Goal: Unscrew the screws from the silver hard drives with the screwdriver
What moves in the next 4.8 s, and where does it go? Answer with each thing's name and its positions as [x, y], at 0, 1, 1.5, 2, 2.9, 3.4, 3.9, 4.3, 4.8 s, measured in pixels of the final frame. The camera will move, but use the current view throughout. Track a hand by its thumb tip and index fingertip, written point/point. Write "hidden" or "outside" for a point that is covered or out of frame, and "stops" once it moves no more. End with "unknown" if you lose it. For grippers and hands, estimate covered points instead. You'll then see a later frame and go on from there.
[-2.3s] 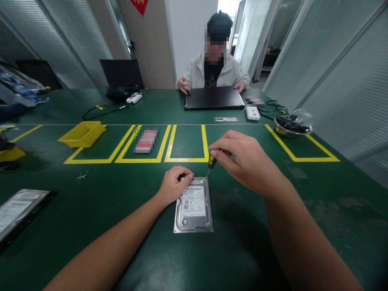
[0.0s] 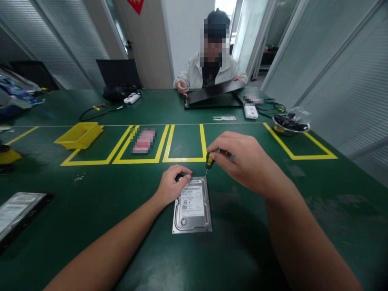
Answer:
right hand: [214, 153]/[210, 157] [210, 157]/[209, 157] [211, 154]/[210, 154] [214, 154]/[208, 155] [217, 154]/[206, 152] [217, 156]/[203, 151] [208, 155]/[204, 151] [205, 154]/[210, 152] [212, 153]/[206, 151]

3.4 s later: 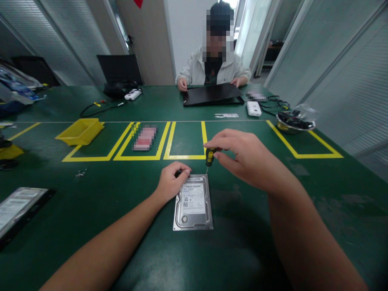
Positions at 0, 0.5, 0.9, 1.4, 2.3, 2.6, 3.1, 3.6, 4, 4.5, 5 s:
right hand: [219, 152]/[204, 148] [210, 151]/[206, 147] [207, 151]/[212, 149] [214, 150]/[208, 148] [213, 151]/[206, 151] [213, 151]/[203, 144] [212, 151]/[206, 150] [219, 151]/[207, 151] [223, 150]/[207, 150] [218, 151]/[206, 149] [206, 154]/[211, 154]

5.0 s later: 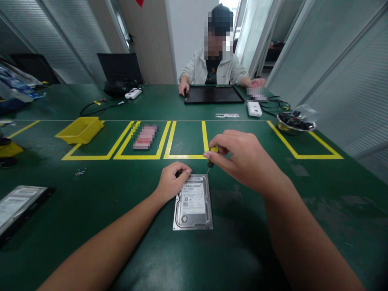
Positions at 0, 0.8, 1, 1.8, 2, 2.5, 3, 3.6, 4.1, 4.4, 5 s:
right hand: [207, 154]/[212, 153] [221, 153]/[206, 150] [218, 153]/[207, 152] [221, 151]/[207, 151] [223, 151]/[207, 151] [215, 151]/[206, 149] [210, 151]/[208, 149] [208, 151]/[209, 148] [210, 156]/[209, 148] [211, 155]/[209, 147] [221, 156]/[205, 149]

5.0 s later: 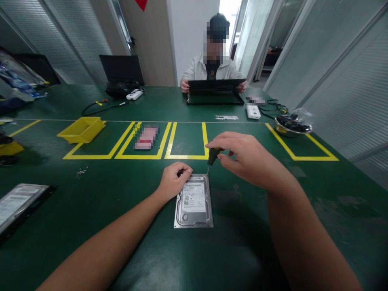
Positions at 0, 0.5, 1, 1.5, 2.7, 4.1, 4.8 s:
black and yellow screwdriver: [212, 158] [213, 157] [213, 157] [212, 157] [234, 178] [238, 179] [238, 179]
left hand: [190, 170]/[191, 173] [190, 170]/[191, 173] [190, 170]/[191, 173] [190, 170]/[191, 173] [189, 170]/[190, 173] [184, 166]/[186, 168] [75, 186]/[68, 184]
right hand: [222, 155]/[207, 148] [219, 155]/[207, 147] [217, 153]/[208, 145] [214, 154]/[207, 147] [237, 189]/[238, 189] [192, 230]/[187, 218] [194, 228]/[187, 217]

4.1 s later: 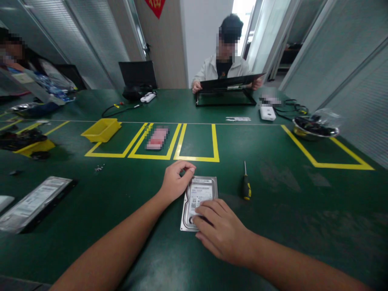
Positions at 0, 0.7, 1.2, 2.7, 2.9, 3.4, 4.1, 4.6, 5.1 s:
left hand: [193, 167]/[195, 169] [93, 181]/[88, 179] [101, 173]/[96, 176] [123, 160]/[120, 164] [159, 170]/[158, 174] [182, 190]/[186, 190] [179, 194]/[182, 195] [182, 193]/[182, 195] [185, 199]/[186, 200]

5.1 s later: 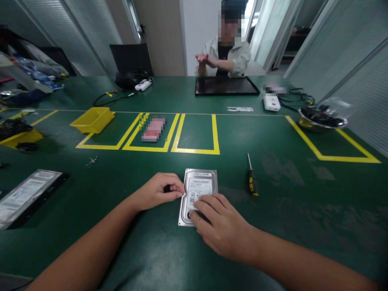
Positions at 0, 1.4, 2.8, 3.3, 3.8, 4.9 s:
black and yellow screwdriver: [252, 179] [252, 179] [249, 171] [246, 170] stops
right hand: [199, 228]/[191, 216] [198, 230]/[191, 217] [245, 182]/[244, 178] stops

